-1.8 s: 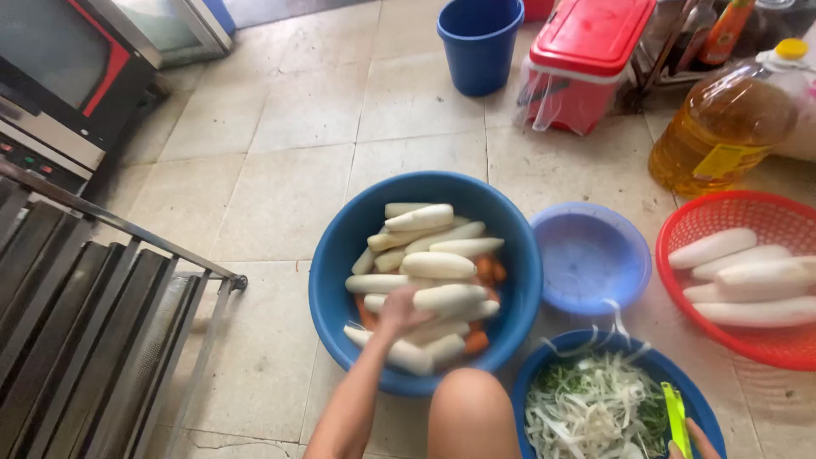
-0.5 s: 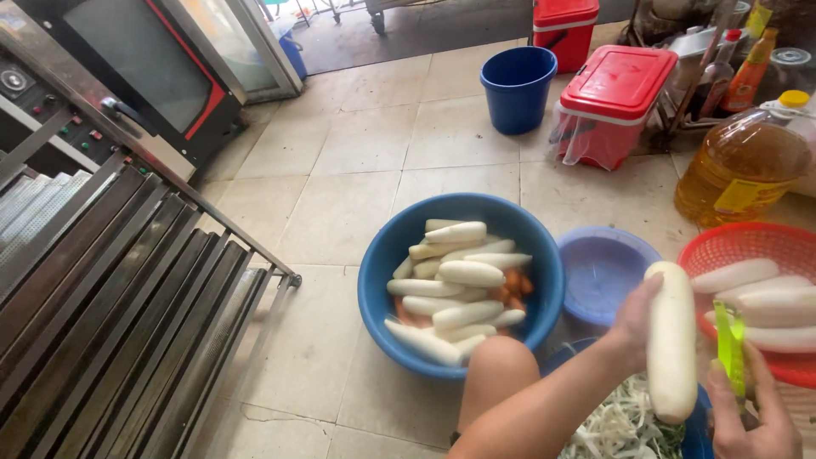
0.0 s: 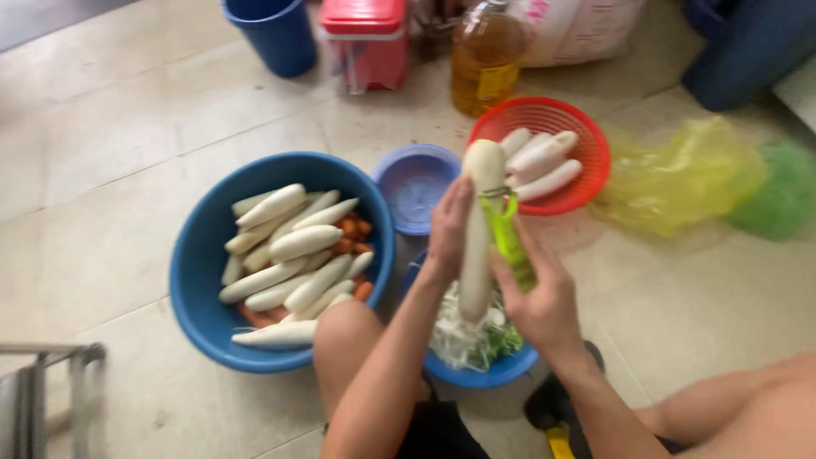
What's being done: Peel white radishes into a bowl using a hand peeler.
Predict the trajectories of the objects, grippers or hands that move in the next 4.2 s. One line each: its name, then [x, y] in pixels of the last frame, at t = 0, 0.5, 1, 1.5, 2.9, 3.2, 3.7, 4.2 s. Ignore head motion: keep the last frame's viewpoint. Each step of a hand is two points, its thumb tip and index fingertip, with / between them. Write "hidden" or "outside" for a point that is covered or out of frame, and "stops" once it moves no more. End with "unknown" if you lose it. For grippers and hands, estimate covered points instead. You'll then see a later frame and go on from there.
green hand peeler: [505, 232] [537, 191] [532, 297] [538, 195] [508, 339] [523, 255] [534, 190] [531, 293]
long white radish: [479, 229] [491, 231] [447, 192] [489, 233] [451, 194] [468, 205] [487, 224] [460, 197]
left hand: [465, 181]/[482, 176] [477, 186]/[503, 187] [414, 154]/[451, 157] [483, 190]/[502, 180] [424, 160]/[451, 155] [446, 167]/[474, 162] [478, 185]/[493, 163] [436, 158]/[473, 161]
right hand: [498, 254]/[515, 212] [524, 213]/[546, 173] [517, 324]/[531, 277] [522, 216]/[547, 172] [499, 354]/[513, 309] [511, 278]/[530, 232] [519, 215]/[543, 168] [518, 316]/[535, 269]

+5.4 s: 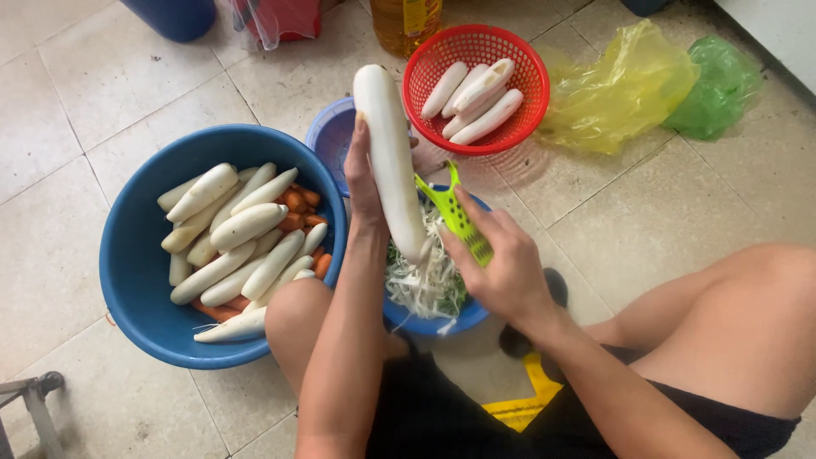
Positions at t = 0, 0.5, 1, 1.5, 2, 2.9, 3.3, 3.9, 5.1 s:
green hand peeler: [458, 214] [450, 129] [464, 278] [488, 206] [450, 134] [469, 279] [445, 153] [447, 271] [442, 270]
long white radish: [389, 163] [415, 181] [368, 155] [376, 159] [399, 173] [358, 147] [405, 181] [368, 148] [381, 146]
left hand: [357, 122]/[394, 118] [390, 141]/[425, 137] [317, 123]/[361, 110] [336, 122]/[376, 117] [370, 134]/[408, 129] [312, 115]/[349, 93] [378, 140]/[407, 130] [334, 115]/[367, 102] [352, 114]/[379, 108]
right hand: [447, 238]/[459, 187] [439, 156]/[458, 102] [457, 302]/[461, 249] [477, 242]/[491, 175] [445, 162]/[460, 100] [458, 304]/[464, 251] [435, 183]/[452, 127] [443, 288]/[449, 238] [439, 286]/[446, 233]

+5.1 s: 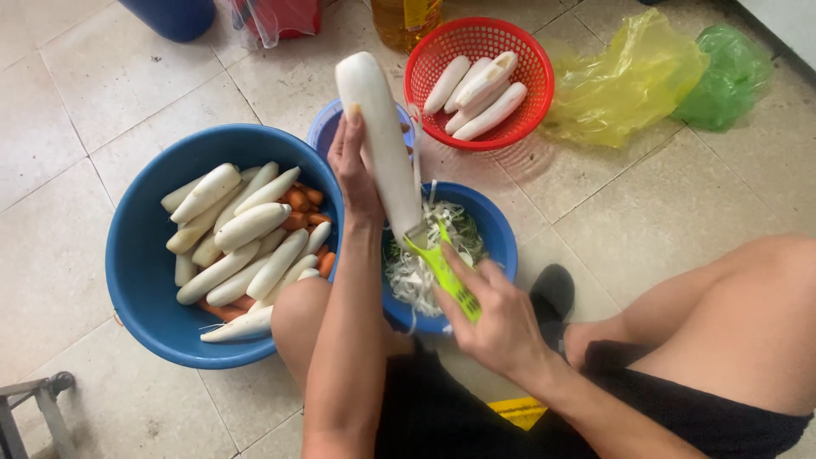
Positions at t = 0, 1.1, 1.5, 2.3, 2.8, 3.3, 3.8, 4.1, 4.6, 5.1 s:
green hand peeler: [445, 272] [448, 274] [449, 200] [452, 297] [445, 142] [439, 249] [444, 182] [447, 132] [463, 287] [447, 138]
long white radish: [381, 147] [372, 146] [388, 165] [361, 153] [410, 176] [384, 152] [397, 172] [415, 183] [359, 154] [414, 181]
left hand: [352, 116]/[379, 108] [339, 115]/[363, 105] [358, 124]/[390, 115] [317, 121]/[350, 108] [386, 138]/[406, 118] [357, 118]/[374, 98] [368, 130]/[401, 120] [394, 147]/[419, 128] [312, 118]/[356, 111] [389, 141]/[418, 127]
right hand: [442, 288]/[448, 234] [442, 292]/[449, 242] [443, 227]/[454, 174] [448, 318]/[452, 265] [436, 174]/[455, 117] [436, 275]/[443, 221] [438, 206]/[452, 152] [436, 158]/[455, 101] [457, 308]/[463, 259] [436, 170]/[456, 114]

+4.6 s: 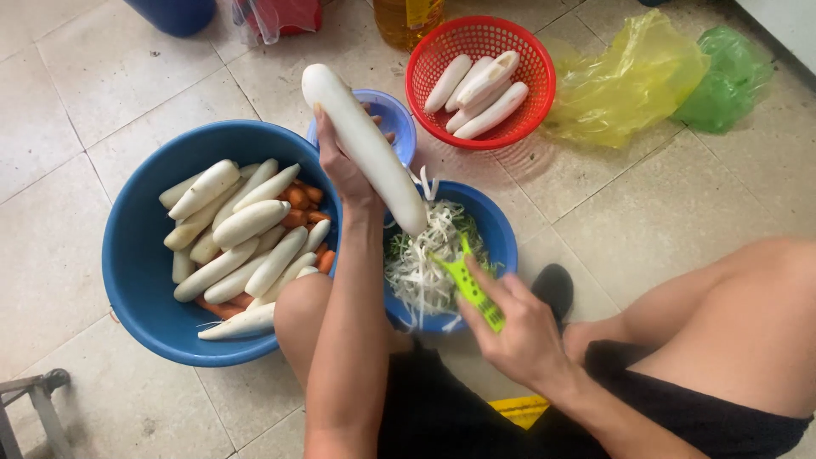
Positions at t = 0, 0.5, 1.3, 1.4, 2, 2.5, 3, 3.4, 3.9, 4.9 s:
green hand peeler: [469, 283] [456, 132] [466, 240] [457, 204] [441, 173] [466, 231] [448, 129] [464, 293] [457, 148] [509, 228]
long white radish: [365, 148] [418, 175] [373, 151] [390, 158] [413, 174] [382, 157] [414, 176] [365, 146] [409, 173] [396, 187]
left hand: [318, 111]/[361, 103] [396, 134]/[425, 120] [327, 111]/[375, 104] [349, 116]/[396, 109] [388, 130]/[411, 119] [340, 113]/[389, 112] [394, 132]/[421, 119] [315, 108]/[358, 98] [385, 128]/[413, 105] [378, 145]/[412, 144]
right hand: [463, 304]/[469, 255] [444, 164]/[465, 107] [458, 268]/[466, 214] [447, 234]/[458, 178] [434, 208]/[448, 149] [457, 254]/[469, 201] [436, 158]/[456, 97] [459, 310]/[465, 258] [447, 181]/[466, 124] [523, 228]/[497, 213]

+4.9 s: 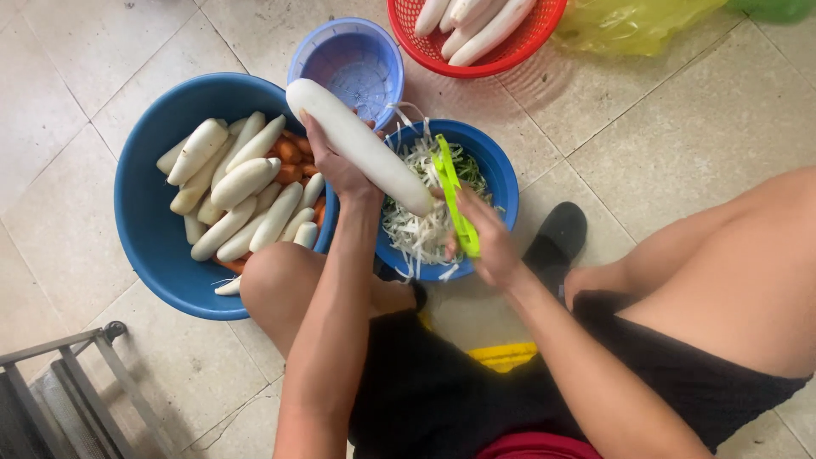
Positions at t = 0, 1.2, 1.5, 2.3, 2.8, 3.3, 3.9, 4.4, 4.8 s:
green hand peeler: [454, 198] [456, 179] [444, 197] [461, 192] [369, 190] [361, 150] [364, 166] [357, 224] [371, 198]
long white radish: [361, 147] [493, 49] stops
shorter white radish: [277, 217] [277, 217] [277, 217] [227, 181] [384, 156] [392, 151] [378, 136] [355, 121] [355, 127]
left hand: [298, 117]/[344, 108] [414, 69]/[411, 81] [277, 219]/[257, 218] [135, 178]/[193, 162] [328, 120]/[357, 100] [325, 107]/[368, 114] [315, 99]/[345, 75] [288, 95]/[308, 66] [280, 96]/[325, 77]
right hand: [463, 199]/[445, 179] [447, 183]/[457, 174] [430, 201]/[441, 191] [455, 210]/[465, 191] [362, 215]/[372, 161] [353, 186]/[367, 128] [355, 190]/[366, 133] [358, 250]/[362, 193] [361, 222]/[370, 165]

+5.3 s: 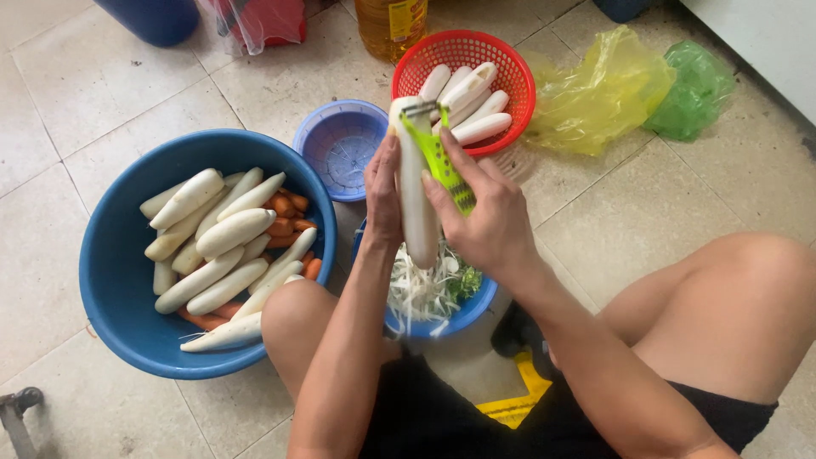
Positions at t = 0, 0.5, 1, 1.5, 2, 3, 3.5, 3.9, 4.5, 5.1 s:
green hand peeler: [437, 156] [454, 216] [439, 149] [453, 218] [446, 139] [439, 139] [448, 275] [437, 161] [441, 289] [432, 145]
shorter white radish: [414, 182] [390, 160] [411, 183] [387, 160] [413, 180] [410, 180] [360, 147] [405, 178] [365, 148] [405, 178]
left hand: [387, 136]/[416, 122] [356, 117]/[388, 108] [387, 139]/[409, 127] [352, 120]/[392, 121] [395, 141]/[420, 139] [391, 139]/[414, 131] [318, 114]/[357, 109] [382, 138]/[407, 125] [326, 115]/[359, 105] [382, 136]/[405, 122]
right hand: [428, 188]/[443, 132] [443, 240]/[454, 188] [428, 187]/[441, 131] [444, 244]/[455, 192] [436, 166]/[453, 110] [430, 164]/[447, 108] [443, 297]/[449, 245] [430, 187]/[445, 132] [437, 305]/[440, 253] [425, 172]/[441, 115]

